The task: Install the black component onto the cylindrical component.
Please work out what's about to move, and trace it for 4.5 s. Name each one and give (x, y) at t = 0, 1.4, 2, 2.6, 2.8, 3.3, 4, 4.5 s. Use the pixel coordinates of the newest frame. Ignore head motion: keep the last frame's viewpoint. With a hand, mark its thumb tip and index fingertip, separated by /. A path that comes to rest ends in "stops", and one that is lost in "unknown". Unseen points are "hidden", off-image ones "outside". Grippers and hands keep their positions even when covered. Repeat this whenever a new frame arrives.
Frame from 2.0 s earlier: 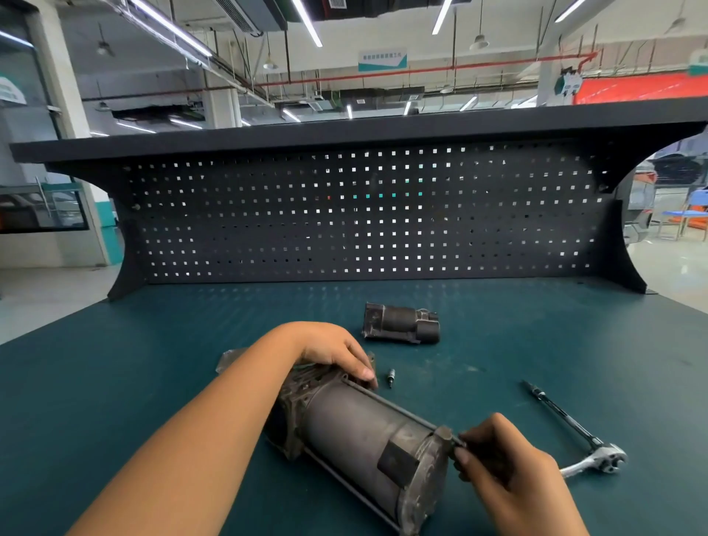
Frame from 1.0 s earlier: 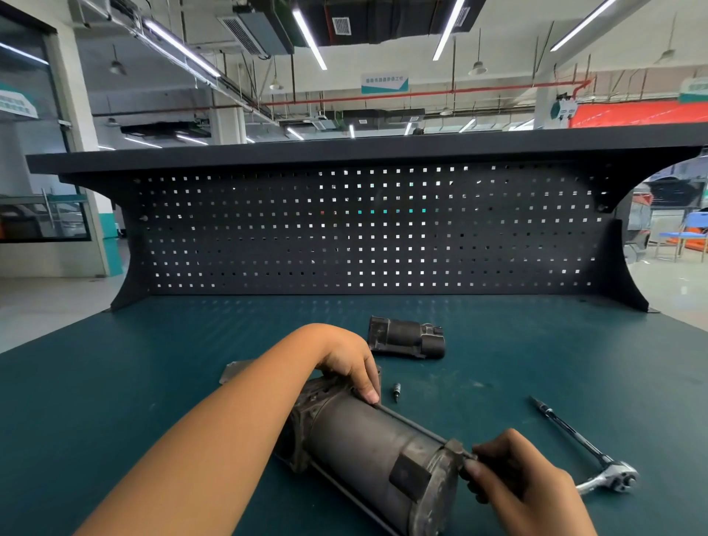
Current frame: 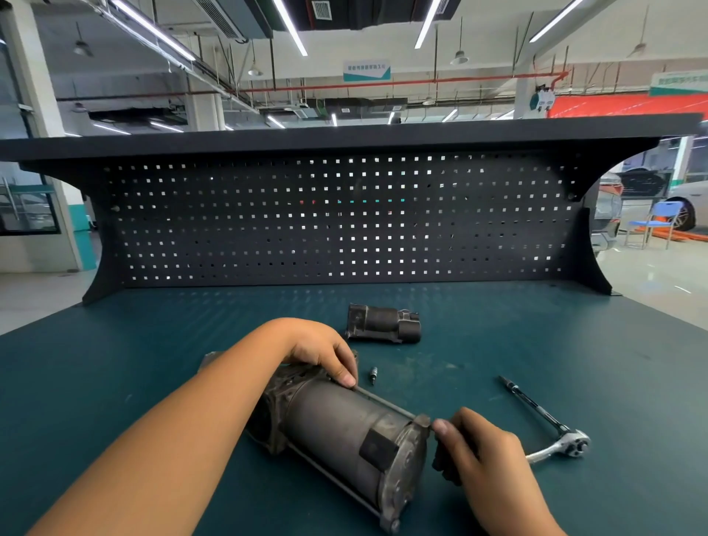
gray cylindrical motor assembly: (326, 422) (319, 419) (327, 406) (315, 385) stops
ratchet wrench with extension: (571, 444) (571, 444) (575, 454) (553, 380) (535, 388) (537, 401) (536, 418) (536, 417)
long metal bolt: (386, 403) (391, 407) (373, 368) (373, 368) (373, 368) (373, 368) (366, 368) (366, 369)
left hand: (357, 383)/(361, 385) (356, 374)/(354, 376) (446, 503)/(403, 422) (406, 419)/(382, 375) (428, 432)/(403, 388) (456, 364)/(476, 375) (449, 374)/(470, 391) (451, 372)/(470, 390)
right hand: (429, 423)/(447, 456) (429, 424)/(449, 461) (508, 468)/(510, 447) (564, 293)/(536, 313) (548, 310)/(526, 326) (536, 337)/(530, 353) (522, 367)/(529, 375) (523, 372)/(523, 369)

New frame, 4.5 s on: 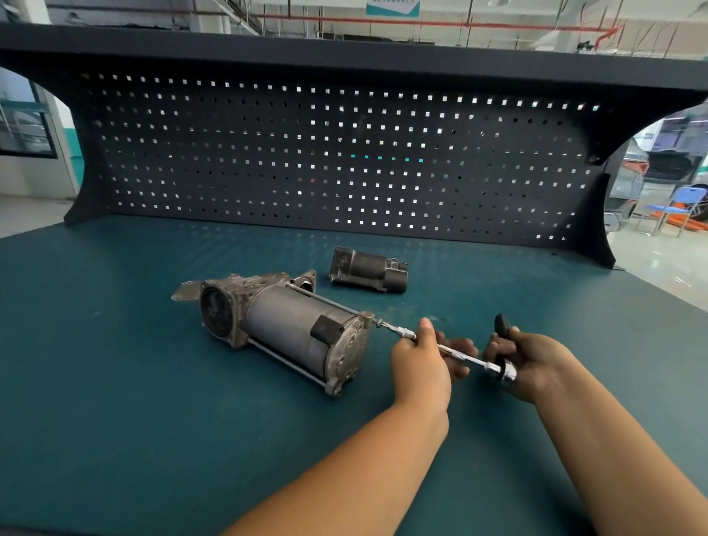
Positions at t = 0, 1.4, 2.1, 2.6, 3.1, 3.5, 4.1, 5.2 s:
left hand: (425, 318)/(442, 338) (414, 309)/(437, 334) (417, 312)/(435, 334) (412, 312)/(434, 331) (412, 314)/(432, 327) (451, 325)/(453, 360) (458, 333)/(444, 360) (461, 339)/(446, 360)
right hand: (502, 328)/(502, 324) (493, 380)/(489, 371) (485, 367)/(495, 393) (486, 375)/(486, 366) (483, 376)/(478, 362) (500, 343)/(492, 356) (484, 368)/(487, 363) (481, 370)/(492, 370)

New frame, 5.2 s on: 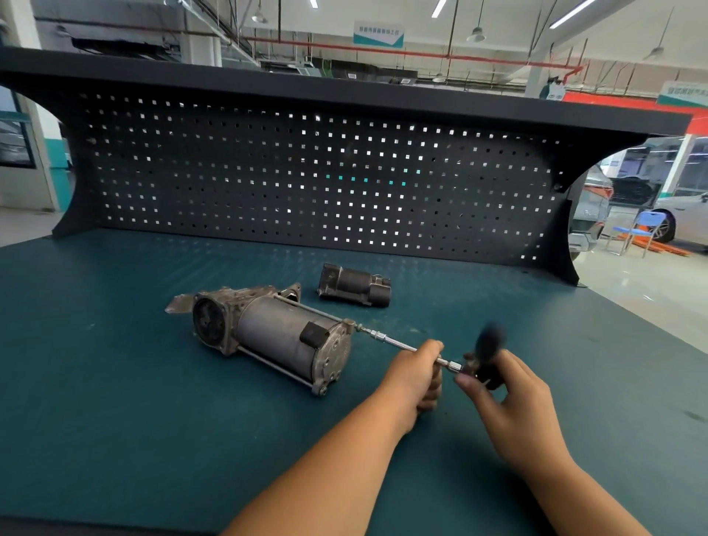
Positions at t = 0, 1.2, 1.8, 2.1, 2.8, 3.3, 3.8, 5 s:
right hand: (454, 374)/(464, 373) (453, 358)/(466, 386) (456, 361)/(467, 377) (453, 362)/(464, 379) (452, 364)/(465, 375) (453, 353)/(472, 386) (471, 359)/(468, 389) (457, 373)/(464, 367)

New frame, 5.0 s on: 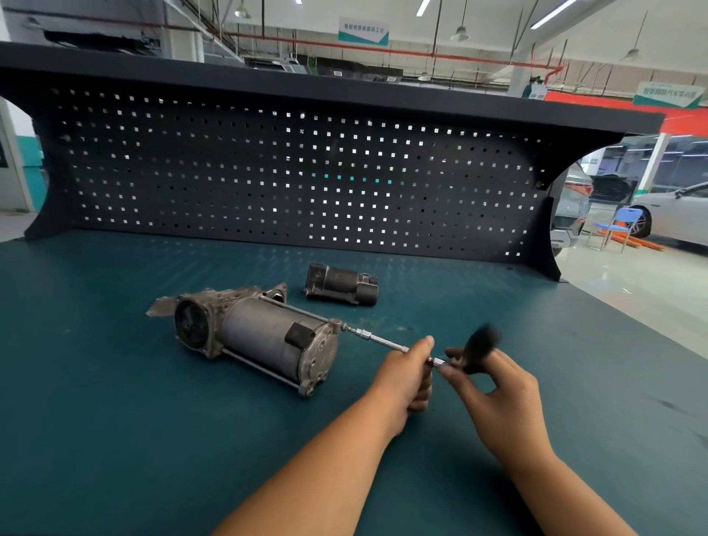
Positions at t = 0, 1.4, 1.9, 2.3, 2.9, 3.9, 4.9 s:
ratchet wrench with extension: (456, 364) (444, 353) (451, 362) (449, 368) (446, 369) stops
left hand: (429, 341)/(418, 364) (369, 322)/(381, 324) (367, 320)/(384, 323) (361, 322)/(383, 317) (357, 323)/(377, 318) (360, 319)/(378, 317) (356, 317)/(378, 320)
right hand: (441, 370)/(448, 363) (433, 352)/(438, 342) (451, 330)/(450, 345) (451, 338)/(442, 356) (447, 336)/(449, 344) (448, 323)/(449, 323) (445, 329)/(449, 329)

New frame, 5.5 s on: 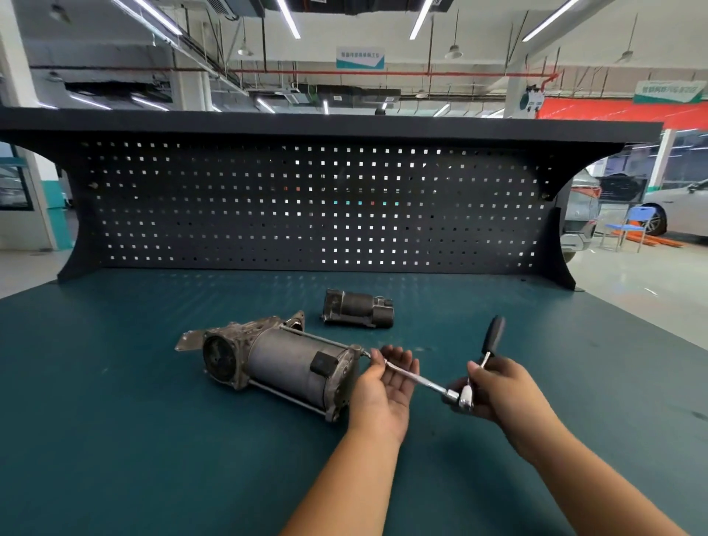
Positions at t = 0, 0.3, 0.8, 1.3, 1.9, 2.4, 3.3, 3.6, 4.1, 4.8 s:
ratchet wrench with extension: (466, 397) (460, 388) (461, 389) (459, 380) (462, 380) (459, 382) (452, 366) (454, 378) (457, 383) (520, 402)
left hand: (380, 346)/(399, 349) (376, 338)/(395, 343) (376, 339)/(398, 339) (375, 338)/(397, 340) (375, 339)/(393, 345) (375, 337)/(392, 345) (373, 338)/(389, 342) (373, 337)/(389, 346) (373, 338)/(391, 338) (427, 362)/(437, 356)
right hand: (465, 359)/(465, 367) (456, 353)/(454, 349) (457, 357)/(462, 355) (462, 347)/(463, 349) (458, 339)/(458, 342) (451, 357)/(447, 364) (446, 338)/(448, 345) (454, 350)/(456, 356) (460, 354)/(457, 361) (498, 410)/(510, 410)

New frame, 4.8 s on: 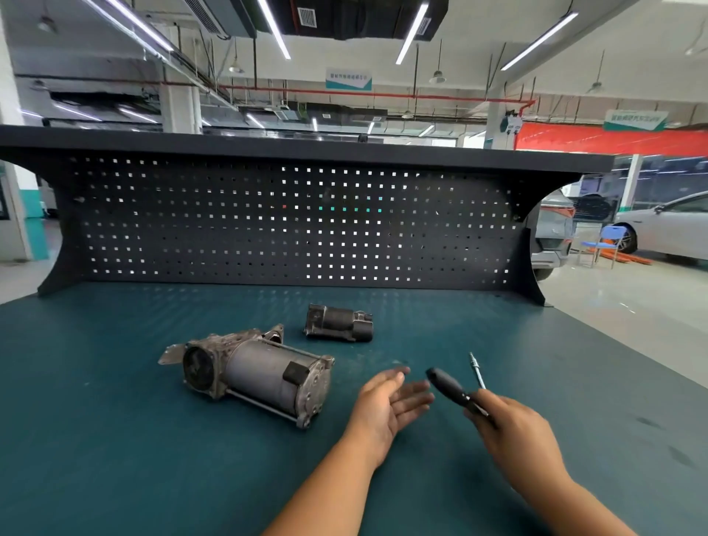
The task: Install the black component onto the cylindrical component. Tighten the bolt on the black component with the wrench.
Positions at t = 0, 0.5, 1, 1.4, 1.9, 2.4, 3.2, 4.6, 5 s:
gray cylindrical motor assembly: (253, 370) (253, 370) (256, 365) (246, 378) (225, 387) (214, 384) (227, 321) (274, 331) (303, 328)
ratchet wrench with extension: (485, 412) (480, 419) (478, 425) (485, 428) (491, 426) stops
black plastic canister component: (338, 324) (338, 324) (338, 324) (338, 324) (338, 324) (338, 324) (338, 324) (371, 329) (413, 284)
left hand: (402, 376)/(412, 371) (404, 377)/(413, 372) (323, 387)/(298, 350) (288, 417)/(273, 362) (180, 445)/(201, 378) (200, 433)/(224, 383) (265, 347)/(232, 292) (294, 306)/(290, 291) (306, 305)/(301, 291)
right hand: (467, 421)/(477, 420) (465, 412)/(460, 408) (459, 423)/(454, 423) (470, 443)/(462, 432) (255, 424)/(272, 376) (236, 415)/(241, 399) (317, 242)/(288, 300) (363, 321)/(375, 329) (430, 293)/(411, 302)

